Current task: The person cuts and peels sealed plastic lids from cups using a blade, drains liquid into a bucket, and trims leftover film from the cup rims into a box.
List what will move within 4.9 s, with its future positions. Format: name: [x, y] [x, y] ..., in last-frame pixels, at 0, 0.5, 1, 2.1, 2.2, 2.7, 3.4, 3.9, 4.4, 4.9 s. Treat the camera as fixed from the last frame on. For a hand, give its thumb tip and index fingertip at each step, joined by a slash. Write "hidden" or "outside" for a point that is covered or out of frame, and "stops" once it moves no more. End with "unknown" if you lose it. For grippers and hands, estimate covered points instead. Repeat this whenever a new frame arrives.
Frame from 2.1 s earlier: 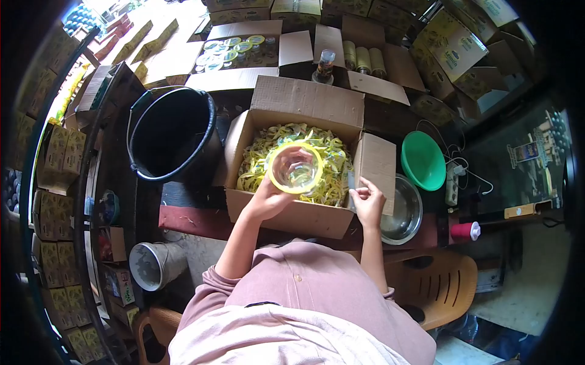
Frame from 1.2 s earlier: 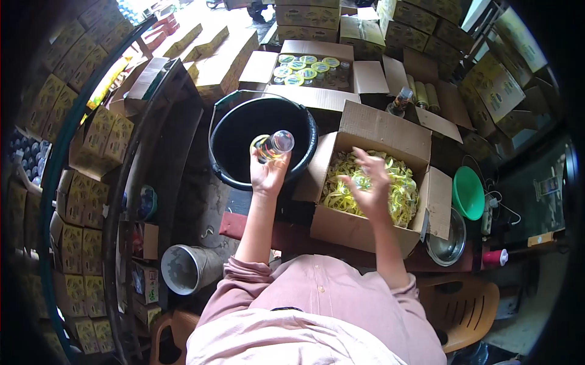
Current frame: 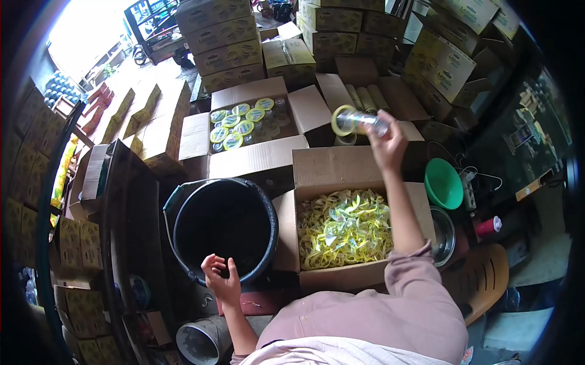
lemon drink cup with yellow film lid: hidden hidden hidden hidden hidden [280, 123] [280, 277] [217, 249] [222, 249] [221, 253]
flat metal blade: [410, 249] [410, 249] [410, 249] [410, 249] [410, 249] [410, 249] [410, 249] [411, 240] [385, 235] [225, 250]
left hand: [229, 260]/[216, 256] [231, 258]/[221, 253] [232, 258]/[223, 253] [228, 254]/[213, 247] [228, 255]/[213, 249] [229, 257]/[215, 250] [262, 272]/[255, 248] [227, 245]/[209, 234] [241, 257]/[215, 236] [239, 261]/[216, 237]
right hand: [368, 124]/[380, 113] [343, 132]/[356, 114] [344, 140]/[355, 124] [283, 108]/[275, 99] [284, 109]/[278, 102] [276, 116]/[279, 108] [304, 293]/[319, 278] [414, 250]/[421, 251] [377, 250]/[383, 241] [249, 259]/[229, 253]

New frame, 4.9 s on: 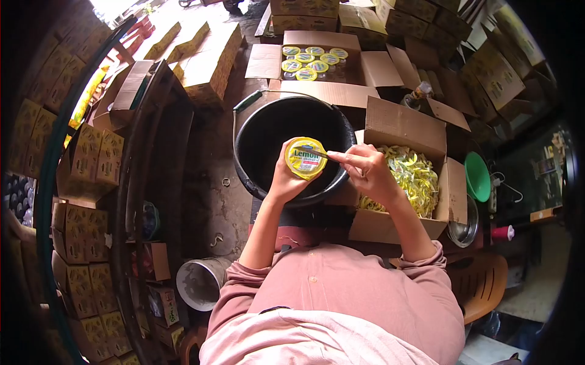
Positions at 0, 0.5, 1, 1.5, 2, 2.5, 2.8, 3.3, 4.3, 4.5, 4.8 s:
lemon drink cup with yellow film lid: [305, 159] [305, 159] [305, 159] [306, 159] [304, 157] [294, 152] [296, 152] [298, 152] stops
flat metal blade: [317, 153] [310, 152] [308, 153] [311, 156] [327, 153] [304, 144] [298, 148] [299, 149] [309, 161] [322, 170] [352, 178]
right hand: [346, 165]/[331, 152] [344, 164]/[321, 155] [348, 162]/[327, 156] [347, 165]/[324, 159] [375, 159]/[354, 152] [332, 166]/[321, 151] [325, 171]/[314, 156] [325, 172]/[313, 159] [336, 178]/[323, 168] [347, 186]/[335, 176] [366, 193]/[363, 175]

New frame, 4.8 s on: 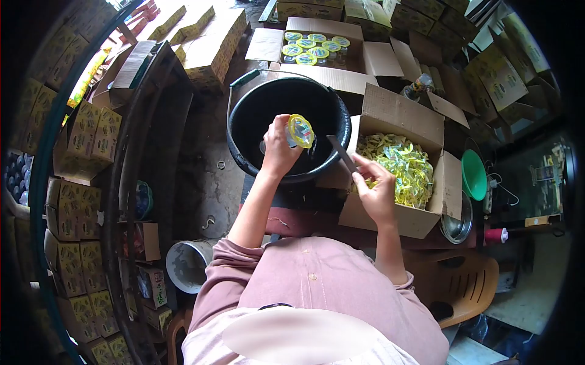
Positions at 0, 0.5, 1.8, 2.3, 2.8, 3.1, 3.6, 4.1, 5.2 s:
lemon drink cup with yellow film lid: [292, 134] [273, 132] [266, 114] [262, 150] [274, 152] [274, 156] [274, 147] [275, 137] [301, 120]
flat metal blade: [343, 154] [363, 167] [373, 170] [368, 163] [369, 153] [362, 150] [357, 149] [357, 149] [379, 150]
left hand: [302, 141]/[291, 118] [287, 141]/[300, 123] [276, 122]/[283, 113] [268, 168]/[270, 150] [279, 167]/[274, 151] [280, 168]/[268, 156] [283, 157]/[272, 145] [286, 149]/[282, 129] [308, 124]/[292, 108]
right hand: [357, 173]/[355, 154] [368, 191]/[375, 172] [373, 193]/[382, 177] [370, 186]/[378, 170] [367, 179]/[374, 163] [358, 174]/[364, 157] [352, 172]/[357, 157] [355, 167]/[357, 159] [372, 166]/[381, 154]

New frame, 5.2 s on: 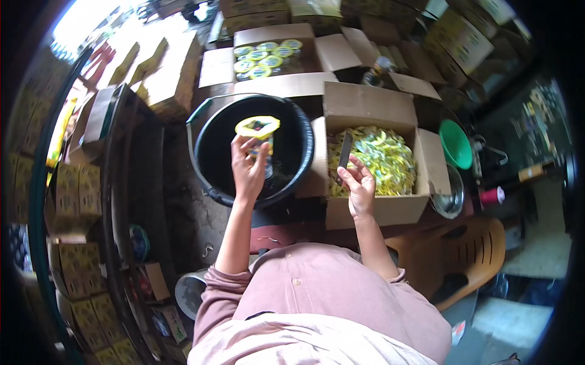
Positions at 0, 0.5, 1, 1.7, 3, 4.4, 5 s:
lemon drink cup with yellow film lid: [259, 143] [257, 145] [256, 147] [259, 146] [272, 149] [265, 168] [266, 165]
flat metal blade: [346, 151] [464, 197] [441, 189] [451, 185] [401, 114] [272, 150] [280, 146]
left hand: [266, 145]/[248, 132] [263, 148]/[244, 137] [265, 147]/[245, 136] [264, 147]/[245, 135] [288, 159]/[267, 140] [280, 188]/[278, 157] [273, 180]/[268, 146]
right hand: [341, 170]/[349, 156] [456, 196]/[463, 198] [442, 191]/[442, 186] [454, 194]/[455, 185] [399, 131]/[402, 124] [291, 145]/[268, 133] [292, 146]/[272, 128]

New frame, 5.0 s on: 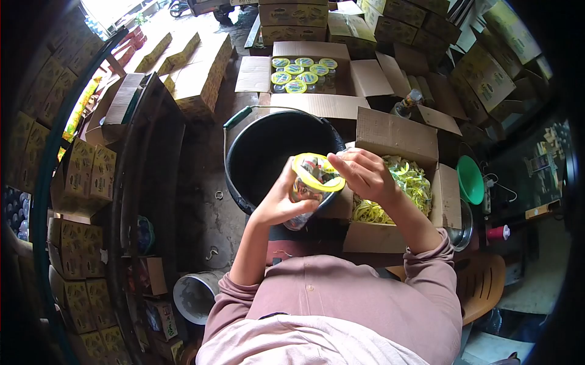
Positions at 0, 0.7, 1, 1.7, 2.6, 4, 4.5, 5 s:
lemon drink cup with yellow film lid: [311, 185] [313, 183] [313, 189] [312, 195] [319, 180] [309, 199] [375, 211] [436, 231]
flat metal blade: [329, 170] [323, 172] [326, 173] [327, 169] [325, 165] [338, 170] [388, 201] [453, 220]
left hand: [317, 201]/[313, 167] [325, 197]/[313, 170] [326, 208]/[323, 175] [315, 218]/[332, 196] [334, 193]/[319, 165] [304, 229]/[323, 183] [381, 239]/[383, 191] [440, 253]/[445, 224]
right hand: [338, 171]/[328, 152] [338, 169]/[327, 154] [339, 172]/[330, 154] [332, 177]/[325, 153] [338, 165]/[326, 145] [346, 168]/[337, 152] [396, 197]/[398, 181] [451, 219]/[463, 208]

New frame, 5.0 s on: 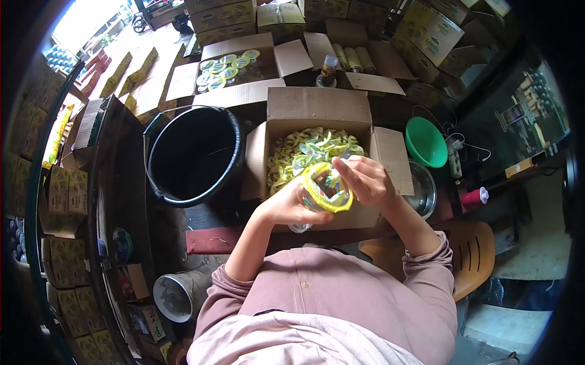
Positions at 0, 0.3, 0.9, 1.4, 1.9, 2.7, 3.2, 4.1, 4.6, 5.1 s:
lemon drink cup with yellow film lid: [321, 193] [360, 203] [364, 172] [345, 153] [354, 145] [357, 155] [353, 151] [354, 154] stops
flat metal blade: [334, 176] [364, 184] [380, 157] [390, 137] [384, 149] [381, 140] [380, 148] [376, 148] [375, 145] [381, 146]
left hand: [331, 221]/[338, 185] [364, 232]/[373, 215] [371, 203]/[368, 155] [364, 174]/[340, 137] [373, 166]/[341, 132] [378, 171]/[347, 138] [373, 165]/[340, 138] [371, 171]/[343, 140] [373, 176]/[349, 142] [370, 177]/[347, 140]
right hand: [340, 177]/[334, 157] [368, 184]/[366, 172] [380, 171]/[366, 148] [389, 149]/[390, 143] [382, 161]/[392, 154] [378, 154]/[385, 146] [377, 159]/[384, 153] [377, 154]/[381, 148] [378, 154]/[380, 146] [377, 161]/[384, 153]

